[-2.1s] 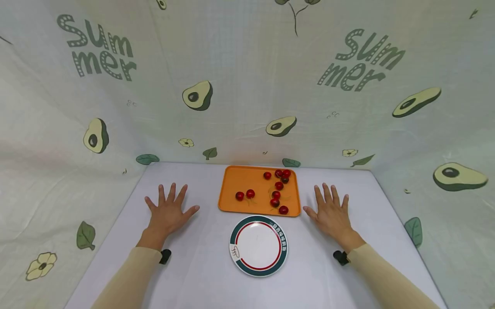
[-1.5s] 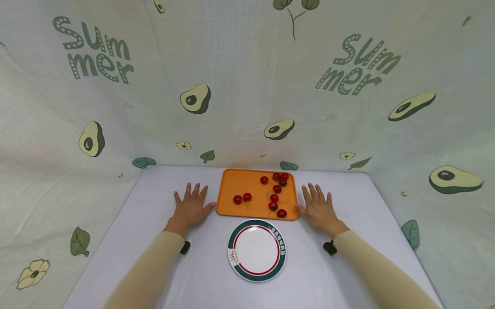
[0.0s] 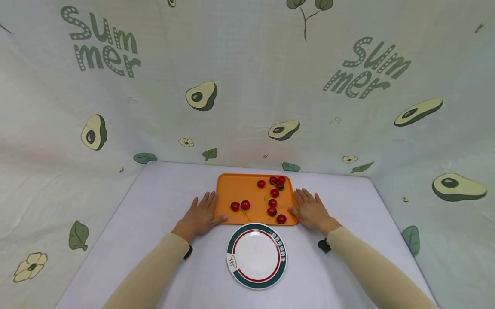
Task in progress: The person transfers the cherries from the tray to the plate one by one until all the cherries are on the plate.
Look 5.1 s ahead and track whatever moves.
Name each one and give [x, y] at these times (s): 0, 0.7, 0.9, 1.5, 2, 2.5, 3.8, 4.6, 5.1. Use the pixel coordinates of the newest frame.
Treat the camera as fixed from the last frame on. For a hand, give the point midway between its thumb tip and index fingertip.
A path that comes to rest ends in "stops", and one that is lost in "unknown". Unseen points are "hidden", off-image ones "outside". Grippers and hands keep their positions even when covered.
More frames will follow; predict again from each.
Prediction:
red cherry: [245, 205] [245, 205] [245, 205] [249, 206] [247, 209] [251, 209] [255, 236] [244, 252] [244, 252]
right hand: [295, 200] [250, 203] [247, 207] [251, 209] [247, 213] [250, 212] [255, 241] [256, 233] [287, 219]

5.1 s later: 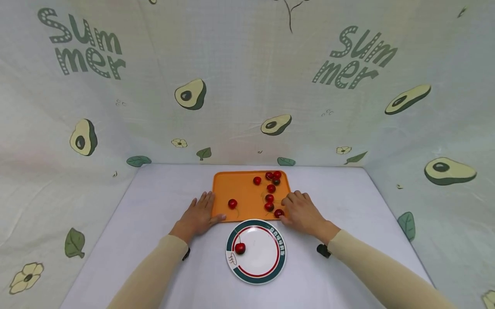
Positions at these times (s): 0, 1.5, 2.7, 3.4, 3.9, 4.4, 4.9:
dark red cherry: [278, 213] [278, 202] [250, 229] [248, 233] [247, 239] stops
right hand: [283, 214] [282, 204] [252, 233] [250, 235] [275, 200] stops

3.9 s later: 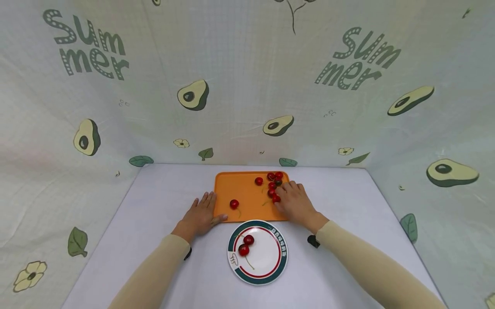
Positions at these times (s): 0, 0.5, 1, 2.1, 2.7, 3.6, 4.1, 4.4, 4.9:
red cherry: [276, 198] [276, 199] [275, 200] [270, 205] [261, 226] [258, 231] stops
right hand: [277, 201] [279, 201] [278, 203] [273, 208] [264, 230] [267, 215] [278, 196] [275, 195] [274, 197]

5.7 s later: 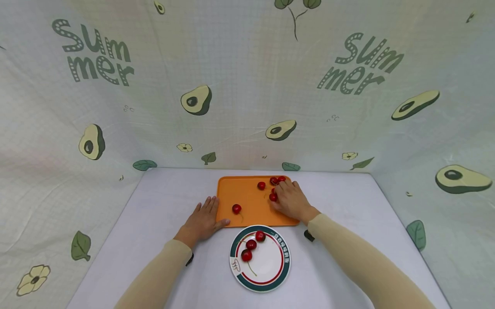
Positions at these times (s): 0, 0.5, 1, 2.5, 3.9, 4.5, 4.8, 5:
red cherry: [273, 197] [272, 197] [273, 203] [263, 249] stops
red cherry: [237, 209] [237, 209] [237, 209] [237, 209] [235, 208] [252, 202] stops
right hand: [276, 198] [275, 198] [275, 205] [265, 251] [237, 209] [253, 204] stops

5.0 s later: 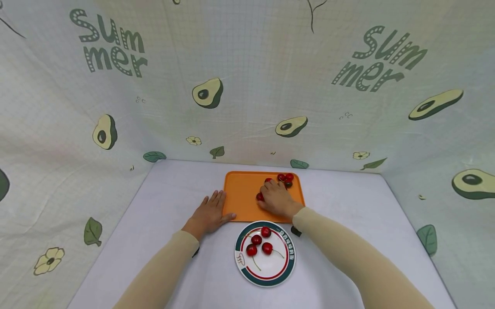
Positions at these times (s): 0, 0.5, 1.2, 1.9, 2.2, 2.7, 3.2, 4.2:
red cherry: [260, 197] [263, 196] [280, 218] [276, 241] stops
right hand: [260, 198] [265, 197] [282, 223] [278, 239] [286, 212] [289, 190] [284, 192] [284, 196]

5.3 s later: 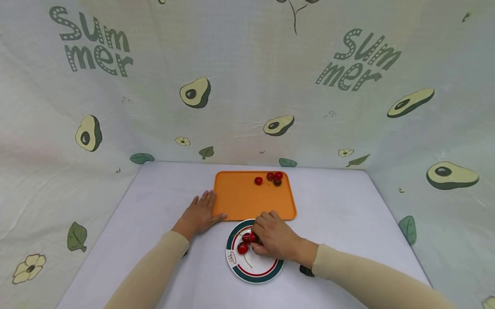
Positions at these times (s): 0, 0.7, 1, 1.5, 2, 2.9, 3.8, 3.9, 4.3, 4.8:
red cherry: [254, 237] [245, 264] [248, 266] stops
red cherry: [258, 180] [258, 180] [258, 180] [258, 180] [257, 181] [258, 182] [262, 190] [261, 194] [264, 203] [265, 229]
right hand: [254, 242] [245, 264] [252, 238] [264, 188] [260, 182] [261, 183] [263, 193] [263, 196] [266, 207] [266, 234]

